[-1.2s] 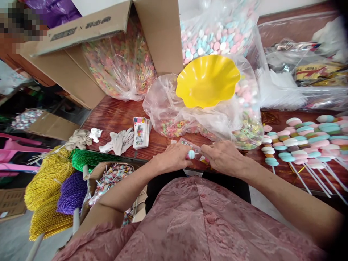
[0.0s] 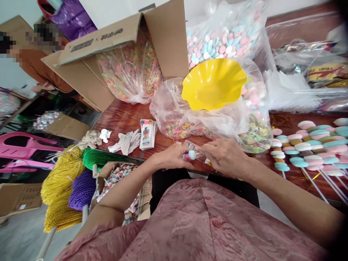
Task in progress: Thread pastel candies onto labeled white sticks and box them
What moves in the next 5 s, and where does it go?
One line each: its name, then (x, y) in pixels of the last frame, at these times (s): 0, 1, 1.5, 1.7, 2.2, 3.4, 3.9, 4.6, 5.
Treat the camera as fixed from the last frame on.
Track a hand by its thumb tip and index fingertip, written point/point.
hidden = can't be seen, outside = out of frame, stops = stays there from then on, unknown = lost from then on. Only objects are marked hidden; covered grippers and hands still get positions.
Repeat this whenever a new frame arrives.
pastel candy skewer in printed wrapper: (190, 155) (191, 145) (196, 144) (195, 147) (202, 156) (195, 157) (188, 165) (213, 168) (208, 163)
left hand: (193, 167)/(190, 162) (202, 141)/(200, 147) (196, 136)/(200, 137) (194, 139)/(201, 137) (203, 145)/(208, 149) (197, 154)/(198, 156) (197, 156)/(193, 160) (227, 156)/(222, 159) (214, 158)/(215, 163)
right hand: (206, 152)/(205, 156) (198, 141)/(188, 139) (196, 145)/(194, 146) (201, 141)/(198, 146) (202, 141)/(198, 141) (205, 150)/(205, 156) (217, 173)/(209, 163) (230, 157)/(226, 156) (218, 158)/(210, 156)

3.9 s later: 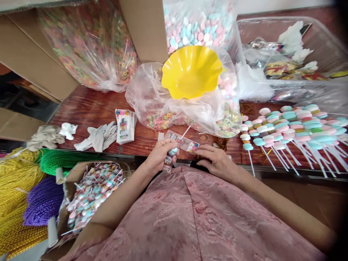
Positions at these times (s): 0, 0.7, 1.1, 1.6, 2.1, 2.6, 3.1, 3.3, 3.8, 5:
pastel candy skewer in printed wrapper: (172, 154) (195, 154) (190, 150) (188, 149) (193, 148) (179, 173) (182, 173) (184, 169) (191, 135) hidden
clear printed candy wrapper: (182, 141) (182, 141) (182, 141) (182, 141) (182, 141) (182, 141) (182, 141) (182, 141) hidden (190, 144)
gold twist tie: hidden hidden (189, 139) (187, 140) (193, 144) (192, 165) hidden hidden hidden hidden
left hand: (180, 144)/(176, 149) (207, 141)/(202, 145) (196, 144)/(197, 149) (193, 142)/(191, 149) (198, 148)/(191, 155) (192, 182)/(190, 177) (191, 187)/(197, 177) (183, 176)/(190, 173) (197, 159)/(199, 160) (183, 152)/(184, 152)
right hand: (198, 159)/(191, 150) (210, 141)/(207, 141) (200, 144)/(192, 143) (196, 146)/(200, 136) (194, 151)/(197, 151) (201, 177)/(193, 178) (195, 171)/(195, 175) (195, 170)/(195, 173) (196, 136)/(197, 144) (219, 153)/(211, 153)

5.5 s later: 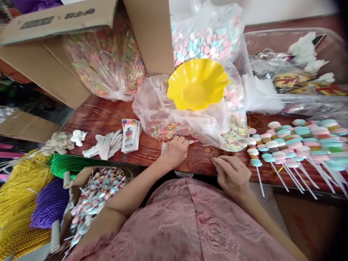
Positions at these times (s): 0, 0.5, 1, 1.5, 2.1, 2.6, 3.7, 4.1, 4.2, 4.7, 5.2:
clear printed candy wrapper: (190, 142) (196, 151) (195, 150) (194, 151) (192, 152) (195, 159) (193, 158) (192, 160) (193, 160) (195, 162) (198, 148)
pastel candy skewer on white stick: hidden hidden hidden (271, 136) (216, 154) (213, 161) (206, 166) (202, 164) (203, 163) (201, 165) (205, 155)
left hand: (186, 146)/(187, 147) (192, 152)/(189, 156) (189, 151)/(188, 155) (188, 151)/(187, 155) (190, 153)/(186, 155) (193, 159)/(189, 161) (193, 161)/(197, 155) (196, 161)/(191, 160) (198, 163)/(191, 159) (197, 168)/(193, 160) (209, 170)/(214, 152)
right hand: (220, 166)/(216, 162) (258, 164)/(251, 159) (321, 163)/(322, 162) (291, 164)/(289, 157) (253, 168)/(243, 163) (249, 170)/(237, 166) (230, 179)/(223, 175) (225, 176)/(219, 172) (225, 176)/(219, 170) (222, 175)/(217, 178) (219, 170)/(213, 174)

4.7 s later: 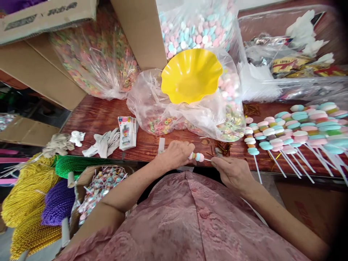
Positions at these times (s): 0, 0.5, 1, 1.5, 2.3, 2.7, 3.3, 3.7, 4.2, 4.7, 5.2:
clear printed candy wrapper: (190, 155) (191, 140) (153, 133) (158, 130) (160, 132) (167, 129) (163, 130) (154, 131) (168, 137) (178, 133) (181, 129)
pastel candy skewer on white stick: (196, 157) (199, 147) (179, 151) (183, 147) (179, 146) (177, 140) (171, 139) (167, 143) (174, 142) (181, 138) (183, 132)
left hand: (193, 160)/(188, 153) (202, 160)/(204, 142) (159, 142)/(172, 135) (170, 122)/(174, 137) (167, 129)/(177, 140) (178, 137)/(185, 142) (176, 129)/(174, 140) (161, 124)/(165, 135) (186, 142)/(183, 144) (193, 146)/(200, 153) (181, 144)/(197, 141)
right hand: (216, 164)/(212, 168) (212, 160)/(208, 164) (196, 169)/(191, 169) (203, 162)/(198, 157) (194, 163)/(190, 160) (187, 154)/(188, 164) (186, 157)/(181, 162) (183, 162)/(179, 167) (185, 151)/(189, 164) (189, 158)/(192, 169) (192, 153)/(188, 160)

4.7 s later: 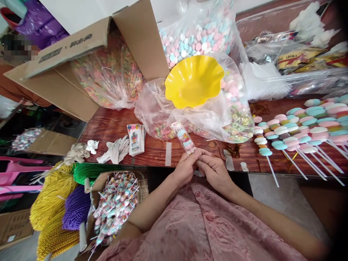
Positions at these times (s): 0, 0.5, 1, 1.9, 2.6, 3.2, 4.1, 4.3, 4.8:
clear printed candy wrapper: (183, 137) (187, 133) (187, 133) hidden hidden (205, 148) (197, 135) (198, 135) (184, 126)
pastel candy skewer on white stick: (186, 142) (188, 136) (188, 137) hidden hidden (205, 148) (196, 138) (197, 138) (184, 130)
left hand: (199, 149)/(207, 156) (186, 148)/(203, 144) (193, 147)/(198, 152) (196, 160)/(189, 171) (200, 158)/(200, 164) (196, 153)/(198, 157) (195, 151)/(196, 154) (198, 152)/(198, 154) (187, 146)/(190, 145)
right hand: (196, 161)/(200, 172) (198, 156)/(196, 163) (196, 158)/(193, 164) (206, 163)/(213, 166) (199, 147)/(202, 148) (203, 152)/(209, 154) (223, 161)/(222, 165) (219, 156)/(216, 159) (195, 149)/(195, 154)

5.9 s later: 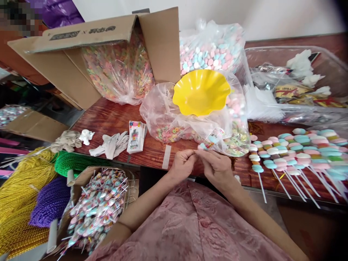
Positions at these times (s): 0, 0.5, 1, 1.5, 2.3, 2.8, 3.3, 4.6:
clear printed candy wrapper: (208, 143) (209, 143) (219, 151) (231, 222) (196, 121) (204, 139) (202, 132) hidden
pastel candy skewer on white stick: (205, 145) (206, 145) (216, 152) (228, 218) (198, 125) (204, 139) (203, 135) hidden
gold twist tie: (195, 157) (198, 156) (201, 155) (205, 183) hidden hidden (209, 155) hidden
left hand: (199, 154)/(199, 163) (200, 154)/(199, 163) (204, 157)/(199, 168) (203, 196)/(199, 197) unknown
right hand: (206, 160)/(195, 154) (204, 160)/(195, 150) (202, 158)/(201, 165) (218, 198)/(205, 194) (208, 147)/(206, 150) (213, 141)/(209, 144) (209, 152)/(203, 155) (188, 183)/(183, 179)

